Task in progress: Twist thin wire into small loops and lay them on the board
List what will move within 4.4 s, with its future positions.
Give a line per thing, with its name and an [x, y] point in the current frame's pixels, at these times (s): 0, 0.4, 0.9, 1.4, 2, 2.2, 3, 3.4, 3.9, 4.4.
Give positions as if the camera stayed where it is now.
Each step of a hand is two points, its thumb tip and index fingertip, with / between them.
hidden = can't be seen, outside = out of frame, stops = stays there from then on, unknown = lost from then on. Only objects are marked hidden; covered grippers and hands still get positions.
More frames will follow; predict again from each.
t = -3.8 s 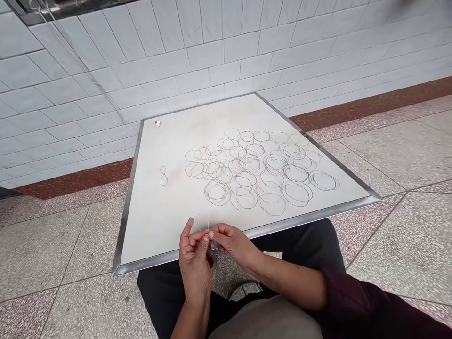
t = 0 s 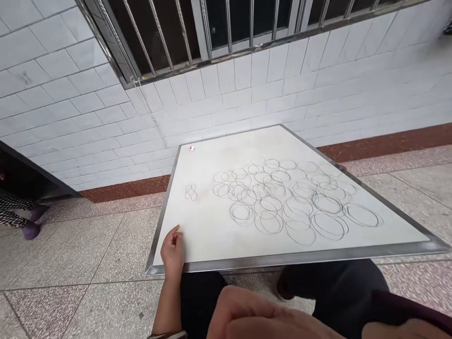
thin wire loop: [268, 222] [268, 222] [268, 222] [268, 222] [273, 222] [274, 223] [288, 215] [268, 215] [256, 228] [255, 236]
left hand: [180, 236]/[179, 226] [181, 232]/[179, 224] [183, 228]/[180, 220] [191, 224]/[192, 214] [198, 221]/[199, 209] [197, 220]/[199, 209] [199, 216]/[200, 208] [217, 213]/[217, 209] [241, 221]/[242, 221] [243, 228]/[245, 228]

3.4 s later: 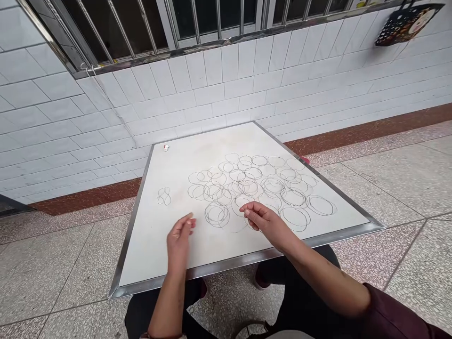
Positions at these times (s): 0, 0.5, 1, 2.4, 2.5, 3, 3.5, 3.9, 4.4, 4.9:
thin wire loop: [238, 218] [227, 234] [225, 243] [224, 238] [224, 237] [219, 237] [218, 238] [218, 245] [222, 246] [222, 248]
left hand: [188, 222]/[189, 215] [211, 228]/[214, 227] [212, 237]/[216, 235] [213, 242]/[215, 243] [212, 242]/[213, 243] [210, 241]/[209, 242] [206, 240]/[206, 241] [208, 245]/[210, 246] [212, 248]/[217, 251] [218, 250]/[224, 257]
right hand: [245, 210]/[241, 213] [235, 223]/[233, 226] [233, 228]/[231, 230] [231, 231]/[225, 224] [231, 232]/[223, 223] [229, 238]/[219, 228] [227, 248]/[222, 227] [232, 259]/[218, 237] [230, 260]/[220, 232] [221, 261]/[214, 249]

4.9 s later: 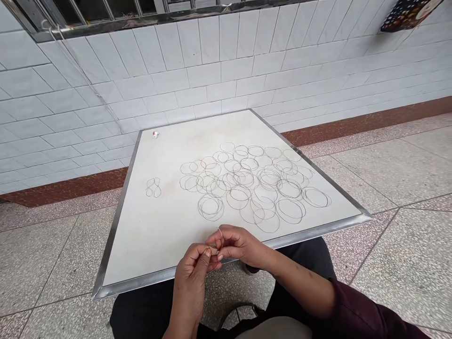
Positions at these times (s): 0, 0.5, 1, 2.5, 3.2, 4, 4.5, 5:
thin wire loop: [216, 244] [215, 244] [212, 241] [211, 239] [208, 240] [204, 237] [204, 239] [205, 235]
left hand: [212, 248]/[218, 254] [215, 248]/[220, 255] [216, 250]/[221, 251] [214, 247]/[219, 246] [207, 244]/[210, 235] [209, 245]/[211, 235] [199, 246]/[195, 231] [204, 246]/[187, 228]
right hand: [215, 259]/[207, 246] [214, 257]/[212, 248] [213, 254]/[211, 248] [211, 249]/[213, 249] [210, 248]/[213, 248] [206, 246]/[208, 244] [206, 229]/[211, 231] [202, 221]/[206, 224]

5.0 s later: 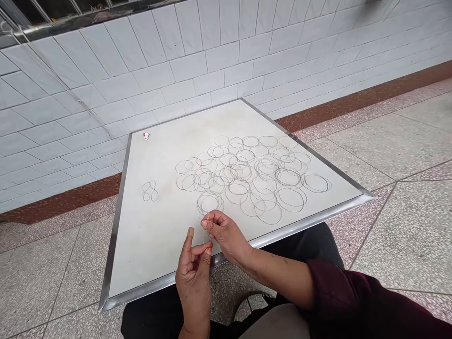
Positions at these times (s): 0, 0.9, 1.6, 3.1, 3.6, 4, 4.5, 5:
thin wire loop: [207, 236] [208, 243] [208, 249] [191, 247] [190, 248] [194, 253] stops
left hand: [207, 248]/[187, 231] [207, 251]/[189, 233] [198, 249]/[189, 235] [197, 248]/[187, 235] [194, 248]/[184, 237] [195, 251]/[186, 237] [194, 252]/[184, 237] [190, 250]/[179, 238]
right hand: [202, 223]/[206, 225] [202, 231]/[206, 233] [200, 234]/[204, 234] [198, 246]/[198, 243] [199, 253]/[201, 253] [200, 255]/[201, 256] [197, 260]/[200, 257] [196, 275]/[196, 255]

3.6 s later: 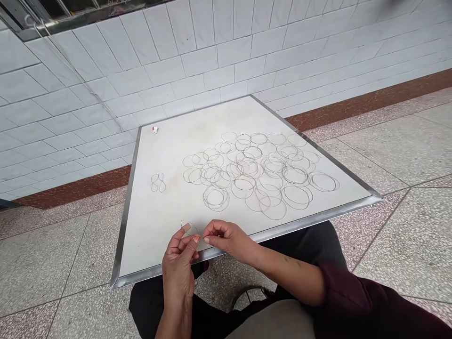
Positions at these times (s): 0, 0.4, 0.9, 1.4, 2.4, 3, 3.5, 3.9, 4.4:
thin wire loop: [195, 235] [199, 240] [199, 243] [198, 243] [200, 244] [203, 246] stops
left hand: [199, 235]/[189, 226] [201, 238]/[191, 226] [200, 239]/[189, 226] [195, 237]/[185, 226] [200, 240]/[192, 227] [205, 243]/[194, 229] [207, 246]/[197, 229] [207, 246]/[200, 230] [202, 243]/[196, 228]
right hand: [204, 240]/[206, 241] [205, 242]/[205, 243] [202, 246]/[205, 245] [200, 261]/[200, 242] [206, 247]/[203, 248] [204, 245]/[203, 241] [201, 244]/[204, 245] [202, 249]/[202, 243] [200, 252]/[199, 241]

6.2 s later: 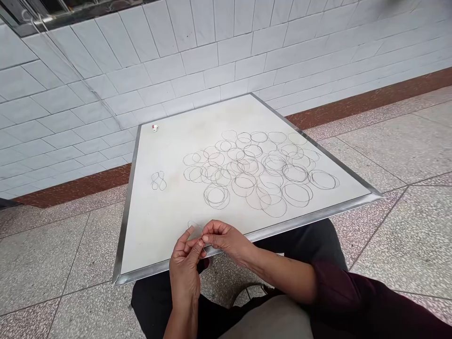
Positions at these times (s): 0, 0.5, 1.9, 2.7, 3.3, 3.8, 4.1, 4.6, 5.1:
thin wire loop: [200, 238] [201, 242] [199, 243] [196, 239] [191, 232] [144, 202] [144, 196] [144, 195] [146, 200]
left hand: [202, 239]/[193, 228] [205, 244]/[197, 228] [202, 242]/[193, 230] [197, 237]/[190, 227] [191, 234]/[182, 226] [142, 200]/[137, 199] [142, 199]/[137, 195] [141, 201]/[139, 195] [137, 206]/[133, 200]
right hand: [202, 238]/[206, 236] [204, 245]/[197, 242] [199, 243]/[198, 241] [198, 244]/[196, 237] [198, 254]/[197, 248] [205, 241]/[202, 240] [206, 240]/[203, 241] stops

